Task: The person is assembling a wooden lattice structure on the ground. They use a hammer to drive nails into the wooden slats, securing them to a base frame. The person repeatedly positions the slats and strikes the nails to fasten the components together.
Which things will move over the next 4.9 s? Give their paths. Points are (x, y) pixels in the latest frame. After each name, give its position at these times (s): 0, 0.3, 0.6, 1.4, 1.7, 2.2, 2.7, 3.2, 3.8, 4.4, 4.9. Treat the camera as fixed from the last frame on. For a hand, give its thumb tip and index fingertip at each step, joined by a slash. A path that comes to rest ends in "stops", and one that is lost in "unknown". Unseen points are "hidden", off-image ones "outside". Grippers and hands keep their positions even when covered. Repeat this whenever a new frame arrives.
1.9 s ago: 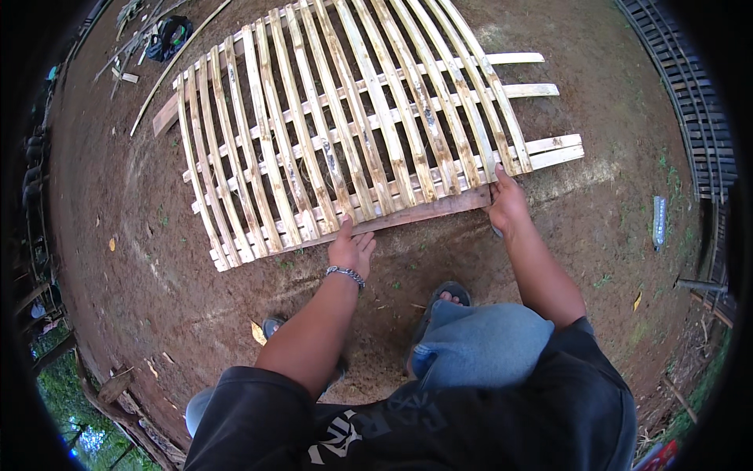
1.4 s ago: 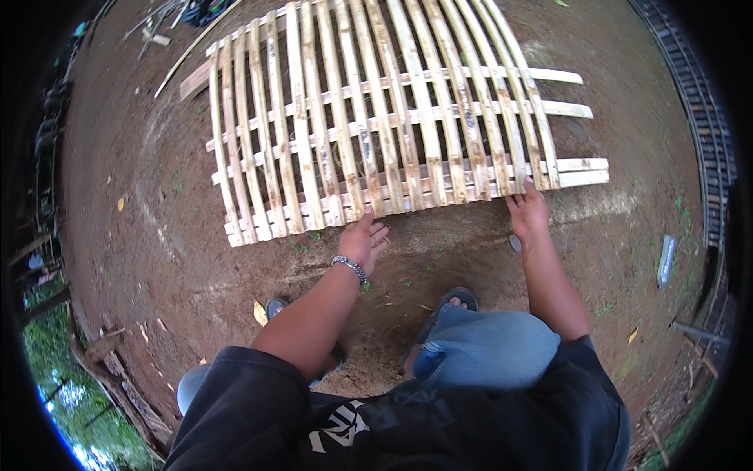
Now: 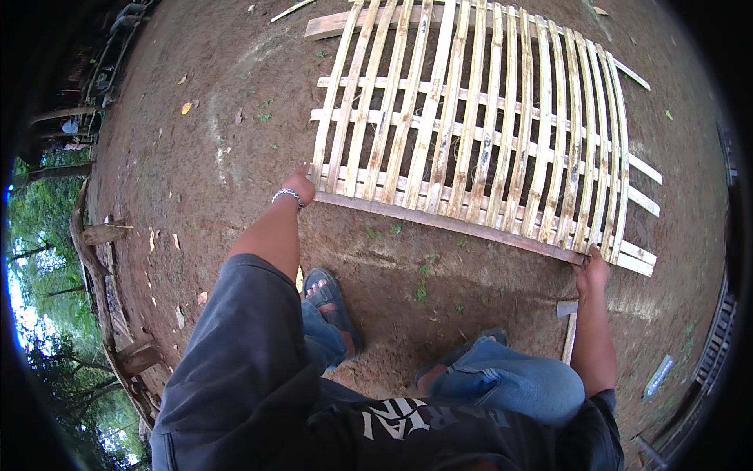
bamboo slat lattice panel: (485, 124) (486, 120) (483, 125) (478, 112) (478, 112) (471, 105) (471, 96) (469, 93) stops
reddish wooden support beam: (453, 225) (455, 226) (450, 225) (422, 219) stops
wooden-handled hammer: (571, 330) (571, 330) (571, 330) hidden hidden (397, 184) (340, 173) (342, 172) (308, 165) (315, 166) (292, 142)
left hand: (305, 185)/(304, 165) (308, 184)/(309, 167) (308, 189)/(309, 173) (234, 273)/(233, 254) (283, 242)/(286, 219) (331, 210)/(313, 170) (332, 218)/(321, 169) unknown
right hand: (593, 244)/(590, 242) (597, 249)/(595, 248) (600, 252)/(598, 254) (551, 339)/(561, 329) (571, 353)/(577, 342) (399, 226)/(412, 207) (358, 203)/(365, 184) (363, 203)/(368, 185) (338, 193)/(337, 167) (340, 188)/(337, 164) (320, 180)/(318, 157)

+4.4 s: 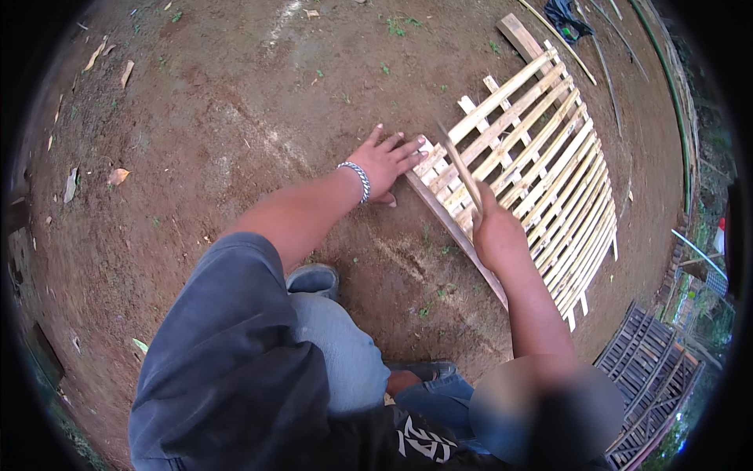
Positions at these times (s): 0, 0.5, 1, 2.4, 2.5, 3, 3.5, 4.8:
wooden-handled hammer: (461, 168) (479, 138) (462, 185) (452, 196) (449, 190) (448, 164) (444, 204) (541, 213)
right hand: (475, 215)/(480, 187) (481, 202)/(487, 176) (473, 224)/(481, 204) (458, 237)/(465, 217) (461, 234)/(468, 210) (468, 221)/(473, 188) (456, 243)/(465, 220) (503, 245)/(517, 228)

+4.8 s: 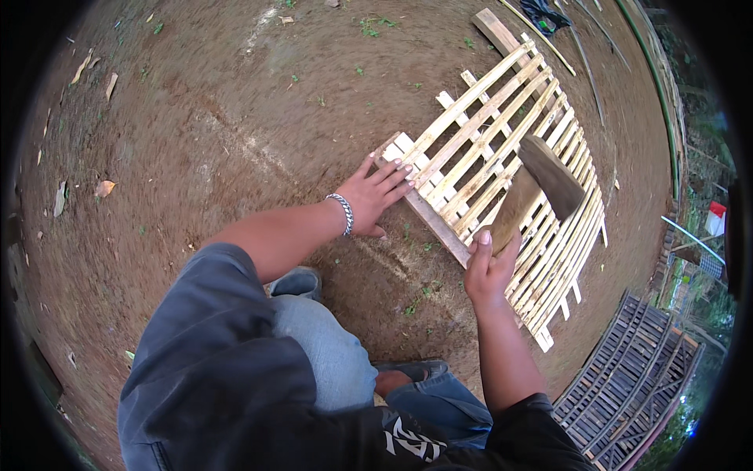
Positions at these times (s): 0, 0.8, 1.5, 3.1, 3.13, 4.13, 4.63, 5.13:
wooden-handled hammer: (521, 198) (441, 200) (444, 194) (456, 195) (453, 196) (459, 194) (476, 177) (484, 191)
left hand: (382, 233)/(411, 181) (378, 212)/(408, 180) (379, 203)/(409, 178) (394, 233)/(424, 185) (392, 233)/(423, 185) (389, 229)/(422, 186) (384, 225)/(419, 183) (388, 234)/(424, 189)
right hand: (486, 233)/(499, 215) (444, 240)/(454, 221) (469, 237)/(468, 211) (455, 233)/(467, 218) (455, 235)/(466, 220) (480, 236)/(482, 216) (465, 229)/(476, 210) (476, 235)/(489, 217)

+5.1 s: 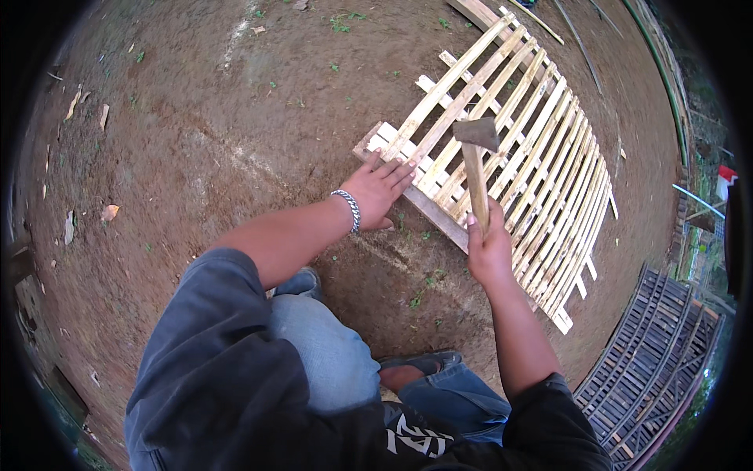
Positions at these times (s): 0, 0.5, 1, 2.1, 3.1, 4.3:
wooden-handled hammer: (475, 172) (495, 205) (458, 209) (460, 203) (470, 187) (459, 178)
left hand: (384, 226)/(415, 178) (386, 235)/(417, 188) (386, 233)/(417, 189) (385, 229)/(416, 188) (386, 225)/(417, 187) (375, 232)/(416, 196)
right hand: (472, 219)/(485, 198) (472, 240)/(480, 224) (460, 243)/(471, 225) (467, 242)/(475, 225) (467, 233)/(479, 214) (476, 230)/(481, 199)

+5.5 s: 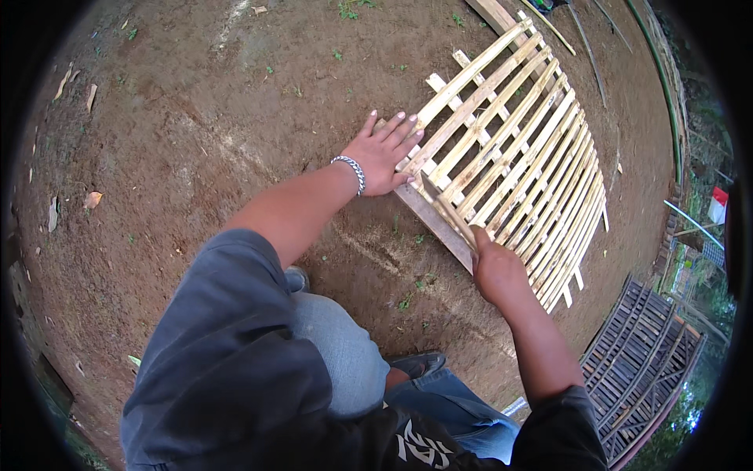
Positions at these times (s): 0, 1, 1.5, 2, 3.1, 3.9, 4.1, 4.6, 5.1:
bamboo slat lattice panel: (515, 154) (517, 160) (518, 163) (521, 185) (511, 183) (517, 197) stops
reddish wooden support beam: (445, 233) (445, 233) (445, 233) (445, 233) (421, 230) (421, 236) (413, 229) stops
wooden-handled hammer: (451, 221) (449, 220) (458, 242) (451, 294) (486, 289) (484, 314) (481, 328) (483, 316) (482, 310)
right hand: (477, 248)/(477, 219) (453, 260)/(461, 240) (455, 280)/(465, 260) (438, 325)/(451, 312) (482, 275)/(480, 275) (489, 312)/(483, 305) (489, 316)/(486, 312) (488, 308)/(484, 305) (490, 305)/(485, 300)

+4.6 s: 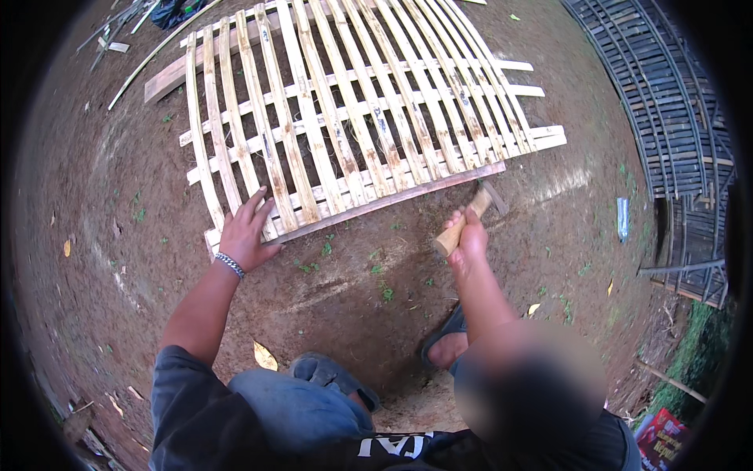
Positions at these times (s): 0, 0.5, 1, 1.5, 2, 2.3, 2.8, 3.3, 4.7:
bamboo slat lattice panel: (353, 113) (353, 111) (323, 118) (317, 124) (313, 124) (310, 128) (313, 126) (312, 123) (308, 122)
wooden-handled hammer: (471, 215) (462, 213) (406, 200) (348, 225) (357, 215) (342, 195) (315, 218) (321, 226) (307, 196)
left hand: (276, 249)/(269, 200) (279, 249)/(269, 198) (289, 241)/(263, 182) (290, 242)/(266, 182) (289, 235)/(266, 177) stops
right hand: (466, 204)/(459, 207) (463, 201)/(455, 203) (393, 244)/(402, 236) (349, 267)/(350, 234) (363, 255)/(365, 228) (359, 244)/(360, 216) (347, 253)/(340, 225) (364, 241)/(351, 220) (341, 236)/(336, 209)

